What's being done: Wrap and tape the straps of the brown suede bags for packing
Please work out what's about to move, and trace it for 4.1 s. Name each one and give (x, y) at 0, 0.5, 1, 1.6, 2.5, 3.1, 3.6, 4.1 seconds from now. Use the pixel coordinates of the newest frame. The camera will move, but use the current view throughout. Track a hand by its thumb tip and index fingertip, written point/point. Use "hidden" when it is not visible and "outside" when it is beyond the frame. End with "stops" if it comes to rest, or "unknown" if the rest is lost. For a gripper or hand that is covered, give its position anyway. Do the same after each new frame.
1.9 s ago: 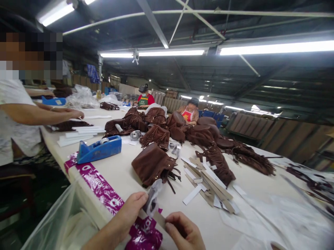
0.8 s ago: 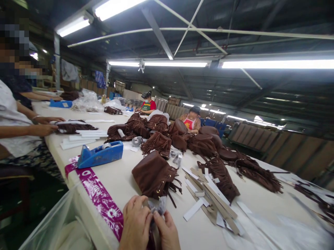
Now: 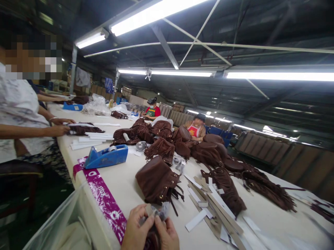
coiled strap in grey wrapping: (156, 212) (155, 214) (152, 214) (155, 213) (154, 213) (151, 213) (152, 212) (152, 219)
small cardboard strip: (150, 210) hidden hidden (149, 213) (149, 204) (152, 211) (157, 210) (154, 217)
left hand: (151, 215)/(153, 214) (151, 213)/(154, 213) (146, 217)/(147, 225) (148, 223)/(151, 218) (148, 215)/(150, 215) (145, 223)/(156, 220) (150, 221)/(155, 221) (152, 220)/(153, 223)

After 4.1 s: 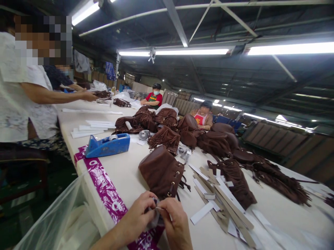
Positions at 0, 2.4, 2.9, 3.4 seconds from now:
coiled strap in grey wrapping: (154, 214) hidden hidden (198, 217)
small cardboard strip: (157, 212) hidden hidden (195, 218)

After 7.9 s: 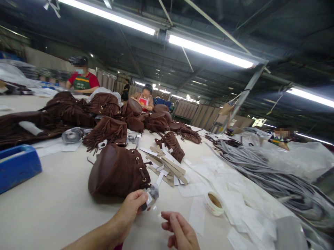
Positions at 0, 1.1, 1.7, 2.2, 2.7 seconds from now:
coiled strap in grey wrapping: (150, 197) (150, 207) (152, 206) (153, 203) (170, 225)
small cardboard strip: (148, 199) (150, 210) (152, 212) (151, 204) hidden
left hand: (150, 193)/(147, 203) (151, 206)/(145, 217) (152, 210)/(144, 221) (153, 227)/(152, 224) (139, 191)/(144, 196)
right hand: (169, 213)/(162, 216) (149, 212)/(154, 213) (149, 221)/(149, 216) (158, 206)/(149, 207) unknown

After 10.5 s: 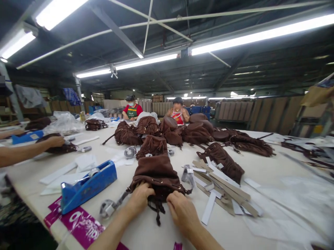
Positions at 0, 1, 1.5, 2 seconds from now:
brown suede fringed bag: (156, 177) (164, 151) (164, 173) (161, 170)
left hand: (150, 193)/(158, 198) (159, 156)/(161, 154) (158, 199)/(162, 190) (159, 178)/(166, 187)
right hand: (170, 202)/(166, 204) (187, 166)/(185, 158) (180, 185)/(174, 174) (171, 194)/(165, 180)

